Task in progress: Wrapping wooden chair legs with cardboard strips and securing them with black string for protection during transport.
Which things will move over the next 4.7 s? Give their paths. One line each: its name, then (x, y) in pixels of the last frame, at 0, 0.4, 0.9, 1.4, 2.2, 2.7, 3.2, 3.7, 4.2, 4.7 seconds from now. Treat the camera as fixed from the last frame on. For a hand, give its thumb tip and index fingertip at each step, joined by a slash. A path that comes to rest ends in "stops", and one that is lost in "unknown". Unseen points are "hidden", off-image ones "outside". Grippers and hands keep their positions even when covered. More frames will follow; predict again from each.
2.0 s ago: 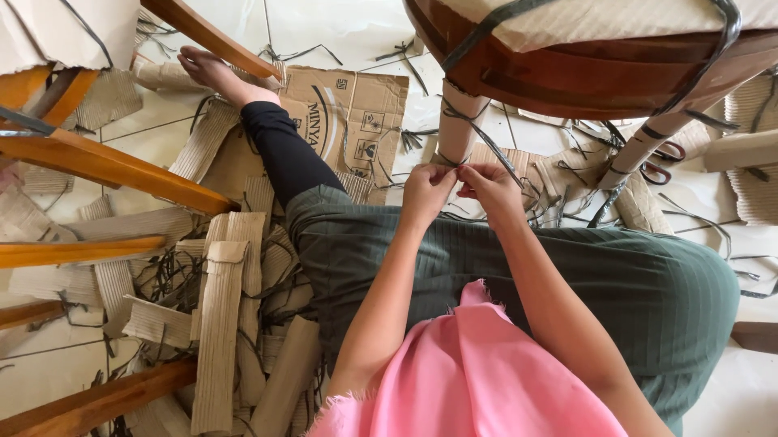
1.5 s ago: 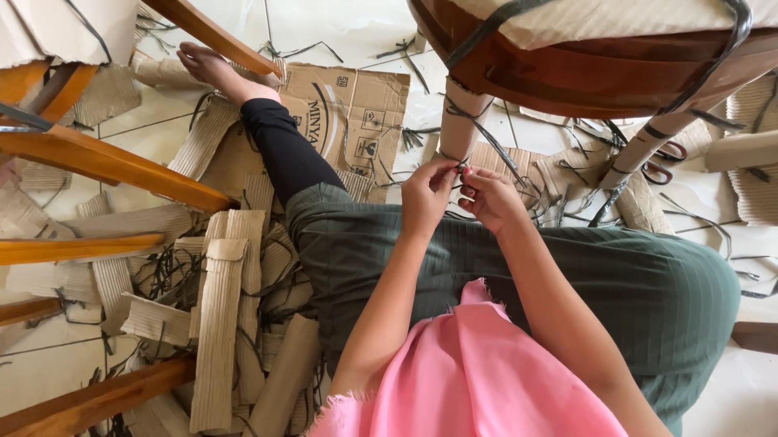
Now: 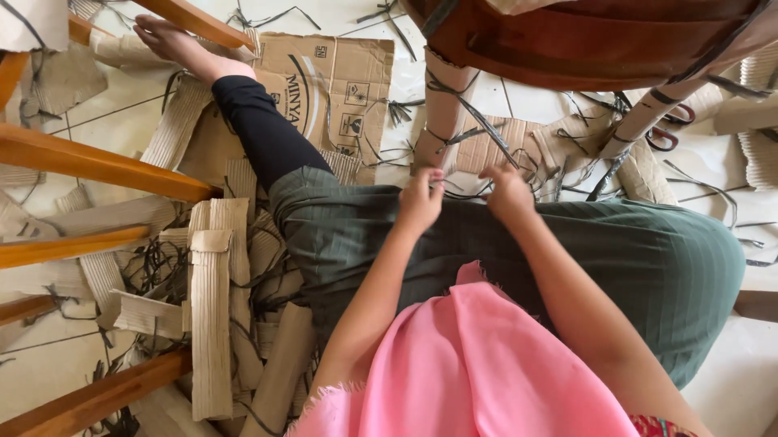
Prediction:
thin black string: (462, 194) (458, 178) (473, 192) (481, 195) (483, 143) (451, 158) (440, 178) (431, 205) (420, 187) (430, 191)
left hand: (444, 183)/(440, 175) (450, 217)/(452, 212) (461, 198)/(464, 182) (454, 193)/(457, 199) (421, 182)/(421, 176) (408, 144)/(408, 131) (404, 183)/(408, 181) (416, 200)/(416, 200) (420, 201)/(423, 202) (441, 209)/(439, 210)
right hand: (488, 196)/(484, 179) (497, 184)/(498, 181) (501, 206)/(492, 206) (518, 189)/(522, 185) (554, 152)/(550, 145) (475, 146)/(474, 148) (470, 181)/(467, 177) (441, 205)/(439, 203) (424, 182)/(425, 182) (437, 188)/(436, 187)

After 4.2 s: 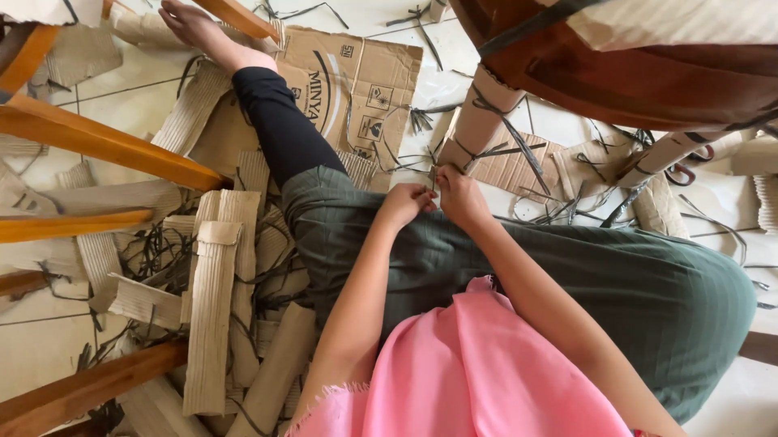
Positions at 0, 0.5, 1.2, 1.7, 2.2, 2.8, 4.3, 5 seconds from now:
thin black string: (434, 182) (446, 187) (461, 200) (459, 186) (453, 190) (460, 195) (466, 193) (471, 191)
left hand: (431, 196)/(435, 197) (455, 206)/(453, 207) (462, 200)/(470, 193) (457, 187)/(458, 176) (444, 178)/(443, 166) (435, 189)/(441, 187) (466, 187)/(467, 191) (466, 198)/(469, 192)
right hand: (439, 177)/(439, 178) (453, 184)/(452, 184) (462, 215)/(459, 211) (464, 193)/(463, 194) (460, 196)/(457, 197) (476, 199)/(478, 198) (480, 187)/(477, 188) (474, 198)/(481, 192)

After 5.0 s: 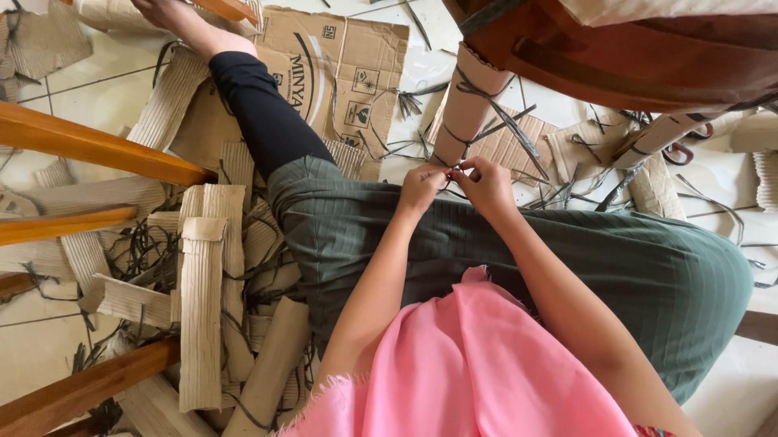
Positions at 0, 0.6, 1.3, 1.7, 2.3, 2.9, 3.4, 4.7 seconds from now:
left hand: (447, 179)/(450, 172) (453, 175)/(450, 172) (453, 178)/(450, 174) (458, 182)/(452, 175) (453, 186)/(451, 176) (453, 184)/(454, 173) (448, 180)/(448, 173) (415, 158)/(407, 163)
right hand: (456, 178)/(463, 171) (459, 189)/(458, 187) (452, 194)/(456, 177) (459, 182)/(463, 174) (455, 177)/(460, 170) (457, 173)/(452, 172) (459, 182)/(460, 170) (471, 164)/(475, 154)

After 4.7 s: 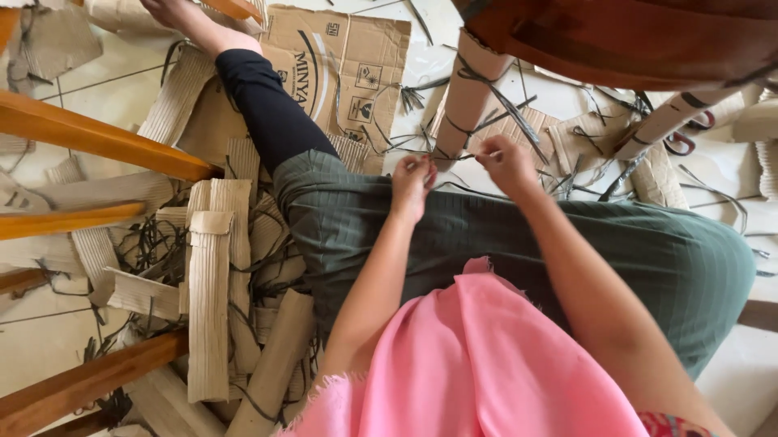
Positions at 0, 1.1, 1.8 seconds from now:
left hand: (424, 155)/(416, 161) (454, 198)/(453, 174) (488, 223)/(488, 213)
right hand: (479, 161)/(483, 151) (517, 153)/(519, 148) (545, 147)/(528, 157)

